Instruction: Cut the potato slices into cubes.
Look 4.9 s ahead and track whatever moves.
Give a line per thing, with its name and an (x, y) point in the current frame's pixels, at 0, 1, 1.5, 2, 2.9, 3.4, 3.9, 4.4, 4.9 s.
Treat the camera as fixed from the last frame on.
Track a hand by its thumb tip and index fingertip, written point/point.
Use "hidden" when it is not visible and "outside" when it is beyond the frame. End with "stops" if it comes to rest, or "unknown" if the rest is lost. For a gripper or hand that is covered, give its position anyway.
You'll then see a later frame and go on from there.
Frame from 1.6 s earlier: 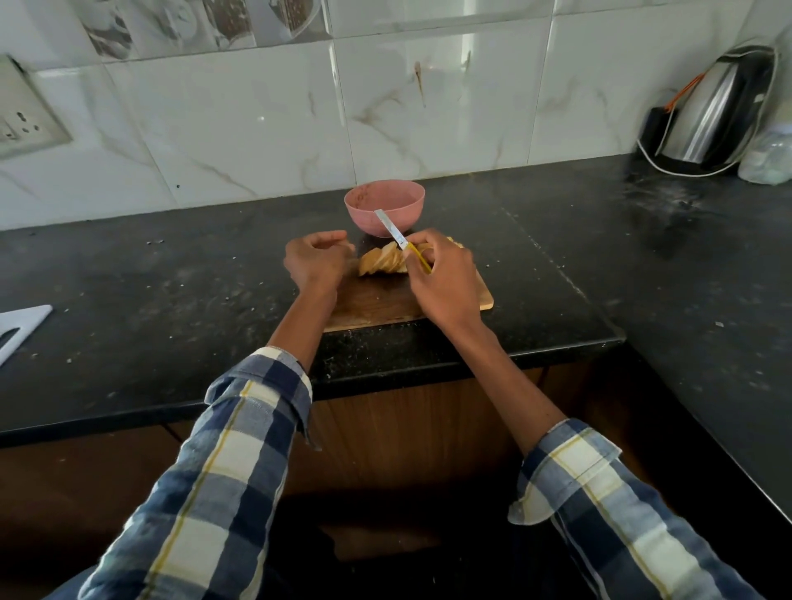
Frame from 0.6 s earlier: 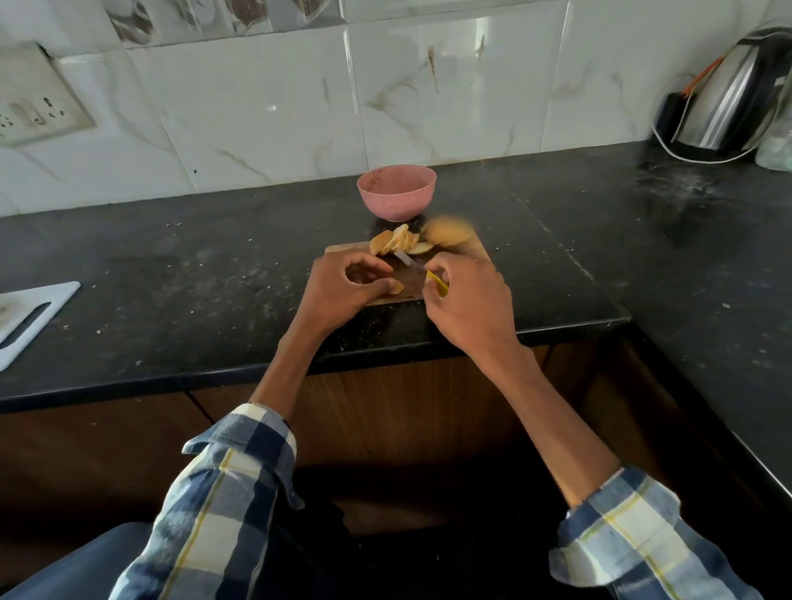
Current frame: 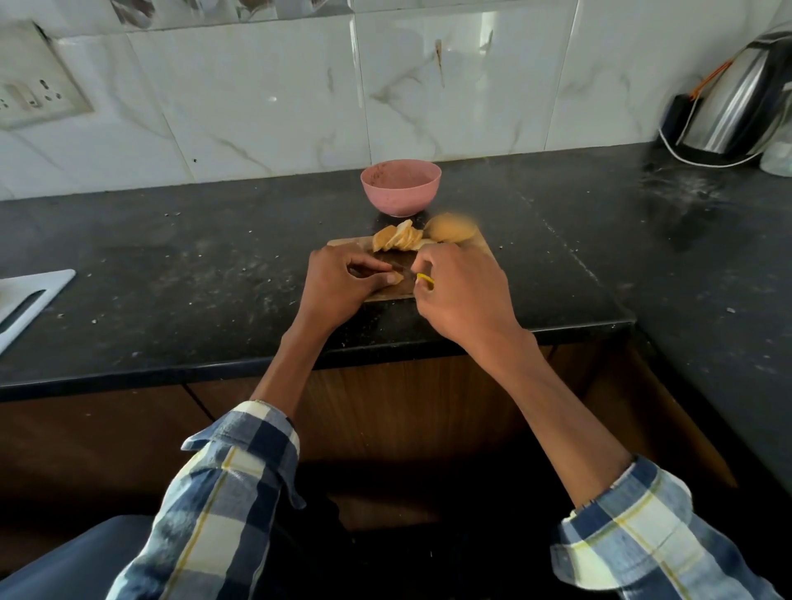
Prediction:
small yellow-handled knife: (416, 275) (410, 277) (399, 278) (428, 286) (438, 283) (417, 276) (436, 280) (416, 281) (416, 285)
left hand: (393, 275)/(391, 266) (387, 278)/(387, 274) (385, 276)/(386, 274) (384, 276)/(392, 260) (404, 274)/(403, 263) (404, 274)/(405, 272) (399, 275)/(401, 267) (395, 274)/(400, 275) (391, 276)/(397, 277)
right hand: (414, 280)/(413, 263) (408, 282)/(408, 264) (399, 284)/(401, 262) (430, 287)/(429, 269) (436, 283)/(438, 266) (418, 281)/(420, 265) (439, 283)/(436, 263) (415, 287)/(419, 268) (416, 290)/(418, 271)

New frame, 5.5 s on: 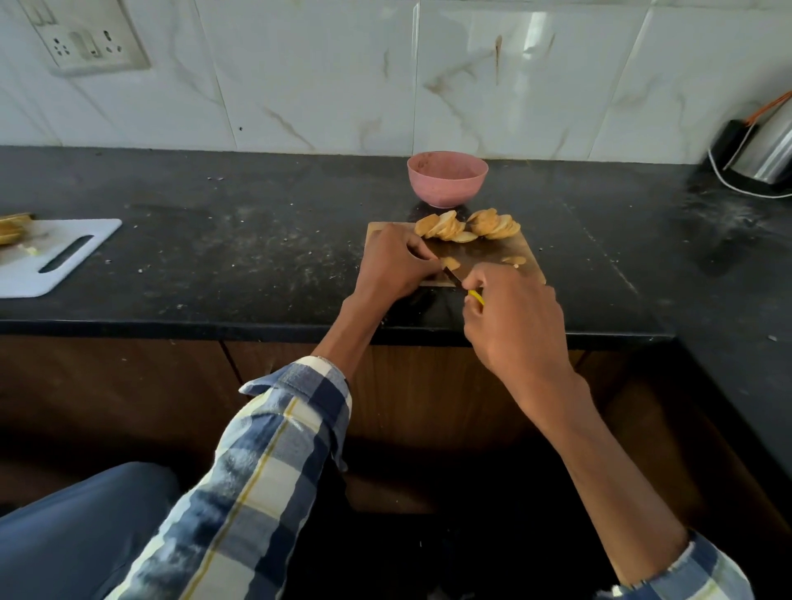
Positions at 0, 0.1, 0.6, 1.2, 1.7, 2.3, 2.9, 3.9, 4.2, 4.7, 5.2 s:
small yellow-handled knife: (464, 288) (473, 285) (523, 221) (525, 224) (467, 212) (457, 226) (459, 227) (457, 231) (461, 247) (458, 261) (458, 275)
potato slice: (449, 264) (450, 262) (471, 261) (524, 256) hidden hidden hidden hidden hidden hidden hidden
potato slice: hidden hidden hidden hidden hidden hidden (414, 220) (436, 259) (427, 261) stops
left hand: (436, 264)/(436, 267) (434, 264)/(436, 265) (461, 262)/(462, 252) (499, 251)/(505, 247) (423, 214)/(418, 207) (422, 214)/(425, 218) (416, 219)/(416, 213) (447, 267)/(444, 250) (434, 272)/(435, 248) (432, 266)/(425, 253) (433, 263)/(427, 251)
right hand: (468, 293)/(468, 274) (474, 288)/(476, 272) (530, 235)/(529, 230) (534, 237)/(532, 232) (471, 220)/(473, 216) (462, 232)/(465, 227) (464, 233)/(465, 228) (461, 235)/(464, 229) (463, 253)/(467, 247) (457, 259)/(457, 248) (458, 277)/(457, 266)

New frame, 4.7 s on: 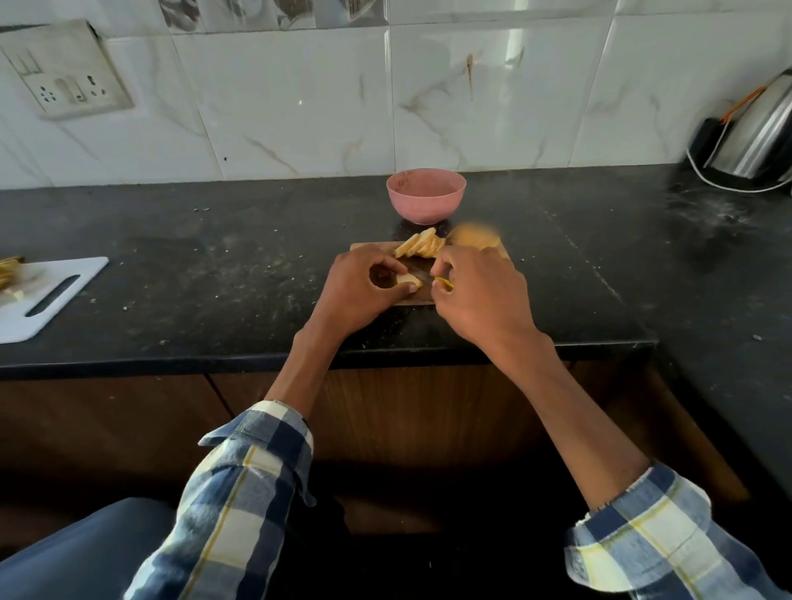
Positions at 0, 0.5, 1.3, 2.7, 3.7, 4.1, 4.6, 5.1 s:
small yellow-handled knife: (436, 280) (436, 294) (417, 280) (416, 291) (406, 286) (407, 291) (428, 308) (451, 265)
left hand: (413, 285)/(405, 273) (413, 282)/(407, 271) (405, 287)/(400, 276) (402, 283)/(399, 276) (395, 284)/(395, 281) (394, 284)/(395, 281) (398, 281)/(398, 279) (389, 285)/(423, 270)
right hand: (435, 278)/(434, 267) (435, 296)/(434, 285) (414, 281)/(419, 267) (415, 294)/(420, 275) (403, 290)/(405, 273) (406, 297)/(407, 274) (428, 312)/(428, 293) (455, 271)/(459, 263)

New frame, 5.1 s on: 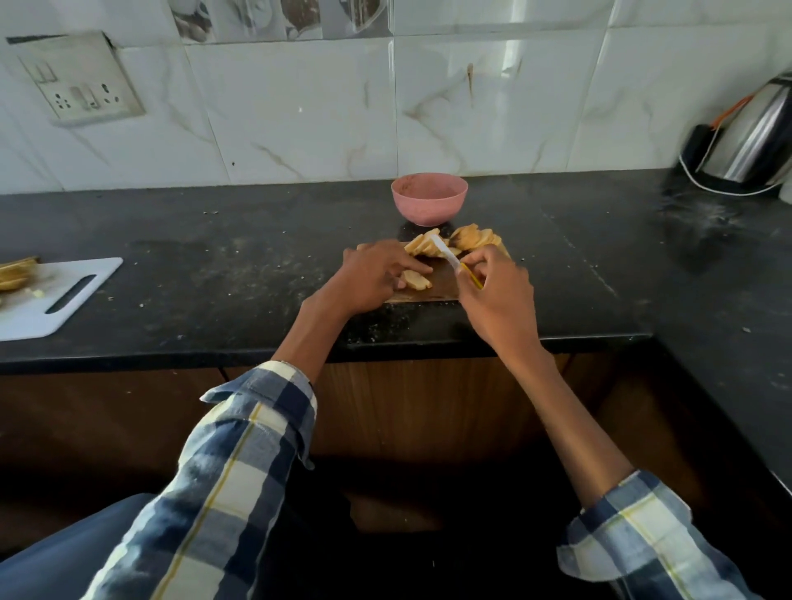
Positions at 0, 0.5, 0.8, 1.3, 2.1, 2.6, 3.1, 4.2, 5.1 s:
small yellow-handled knife: (455, 262) (439, 262) (451, 262) (445, 261) (443, 281) (456, 284) (444, 292) (452, 287) (450, 288)
left hand: (396, 283)/(428, 268) (406, 289)/(431, 274) (424, 286)/(422, 272) (425, 280)/(425, 266) (424, 277)/(428, 277) (423, 279)/(421, 264) (421, 280)/(423, 273) (416, 279)/(418, 268) (415, 278)/(417, 272)
right hand: (459, 268)/(463, 260) (441, 268)/(443, 265) (452, 267)/(458, 259) (444, 265)/(452, 256) (442, 280)/(444, 268) (454, 284)/(456, 272) (441, 298)/(444, 281) (452, 289)/(456, 276) (453, 289)/(451, 279)

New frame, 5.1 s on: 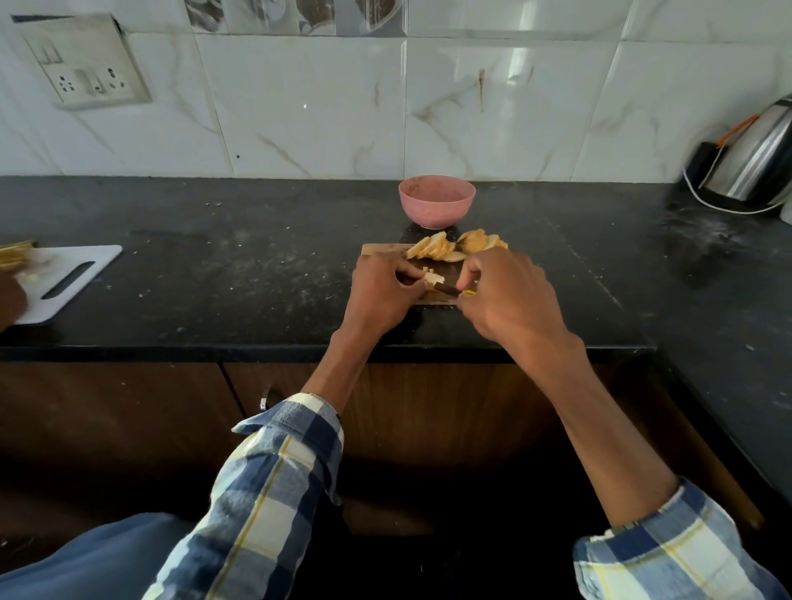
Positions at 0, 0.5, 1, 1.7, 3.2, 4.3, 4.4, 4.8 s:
small yellow-handled knife: (458, 292) (442, 280) (454, 295) (441, 292) (458, 290) (510, 249) (512, 251) (522, 253)
potato slice: (433, 278) (428, 281) (432, 278) (430, 276) (425, 278) (483, 279) stops
left hand: (421, 281)/(423, 274) (421, 284)/(426, 280) (422, 285)/(424, 275) (417, 284)/(423, 282) (428, 283)/(425, 259) (476, 283)/(481, 264) (480, 284)/(485, 265) (469, 287)/(470, 263)
right hand: (461, 294)/(460, 283) (436, 278)/(440, 263) (457, 296)/(458, 283) (438, 293)/(441, 278) (457, 292)/(463, 285) (518, 256)/(519, 251) (518, 256)/(518, 252) (526, 260)/(529, 254)

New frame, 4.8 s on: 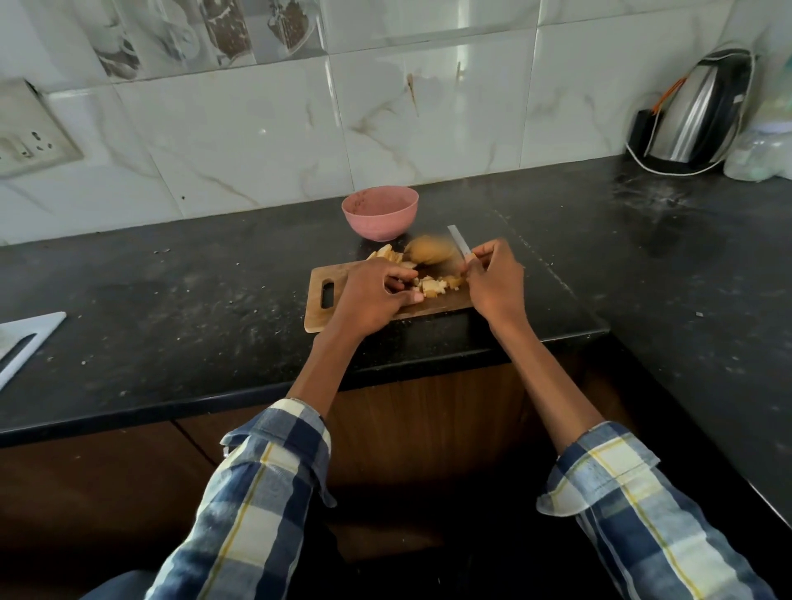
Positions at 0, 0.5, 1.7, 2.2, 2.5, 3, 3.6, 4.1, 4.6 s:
small yellow-handled knife: (468, 254) (458, 256) (427, 224) (423, 230) (421, 233) (419, 235) (406, 240) (389, 282) (381, 289)
potato slice: (432, 287) (449, 282) (426, 287) (426, 287) (426, 287) (426, 287) hidden hidden hidden
potato slice: hidden hidden hidden (368, 260) (365, 262) (340, 254) (352, 302) (356, 297) (358, 297)
left hand: (419, 297)/(418, 272) (440, 290)/(438, 269) (384, 257)/(392, 246) (378, 258)/(372, 249) (370, 261)/(371, 249) (330, 260)/(334, 241) (349, 285)/(350, 282) (361, 306)/(353, 286) (367, 304)/(354, 292)
right hand: (473, 260)/(475, 253) (464, 261)/(467, 256) (432, 232)/(434, 225) (429, 239)/(433, 231) (426, 243)/(429, 235) (423, 244)/(426, 235) (411, 249)/(414, 243) (392, 281)/(387, 269) (380, 288)/(378, 273)

